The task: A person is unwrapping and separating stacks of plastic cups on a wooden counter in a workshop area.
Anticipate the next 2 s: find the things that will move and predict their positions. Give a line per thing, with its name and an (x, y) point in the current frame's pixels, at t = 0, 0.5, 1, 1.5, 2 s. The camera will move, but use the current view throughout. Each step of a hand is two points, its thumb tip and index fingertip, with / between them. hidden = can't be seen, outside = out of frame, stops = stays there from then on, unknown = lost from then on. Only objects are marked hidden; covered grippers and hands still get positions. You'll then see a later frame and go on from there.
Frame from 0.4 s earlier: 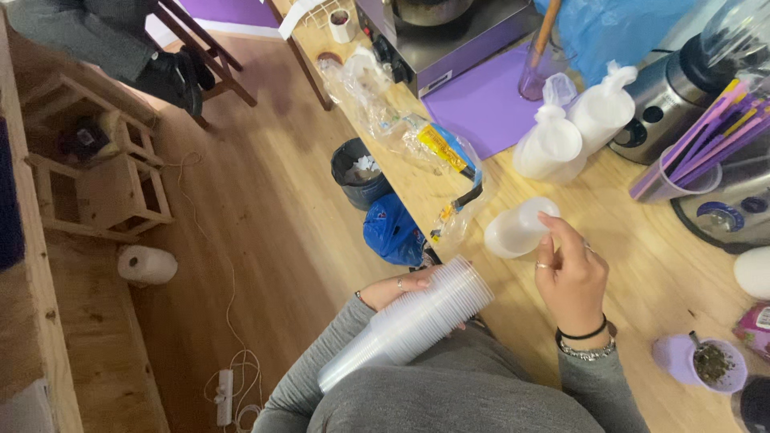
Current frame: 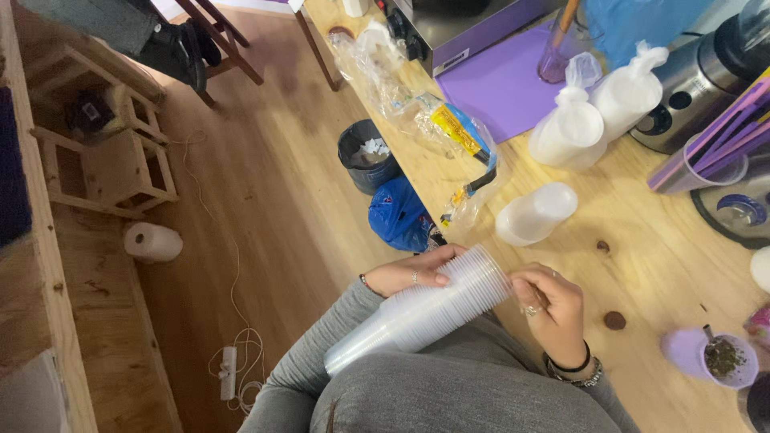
single clear plastic cup: hidden hidden (594, 222) (545, 199) (542, 209)
left hand: (446, 286)/(475, 264) (448, 276)/(478, 254) (431, 283)/(474, 256) (430, 268)/(464, 247) (448, 279)/(475, 263)
right hand: (515, 285)/(509, 291) (518, 290)/(517, 285) (679, 264)/(654, 262) (576, 216)/(566, 224) (519, 291)/(515, 287)

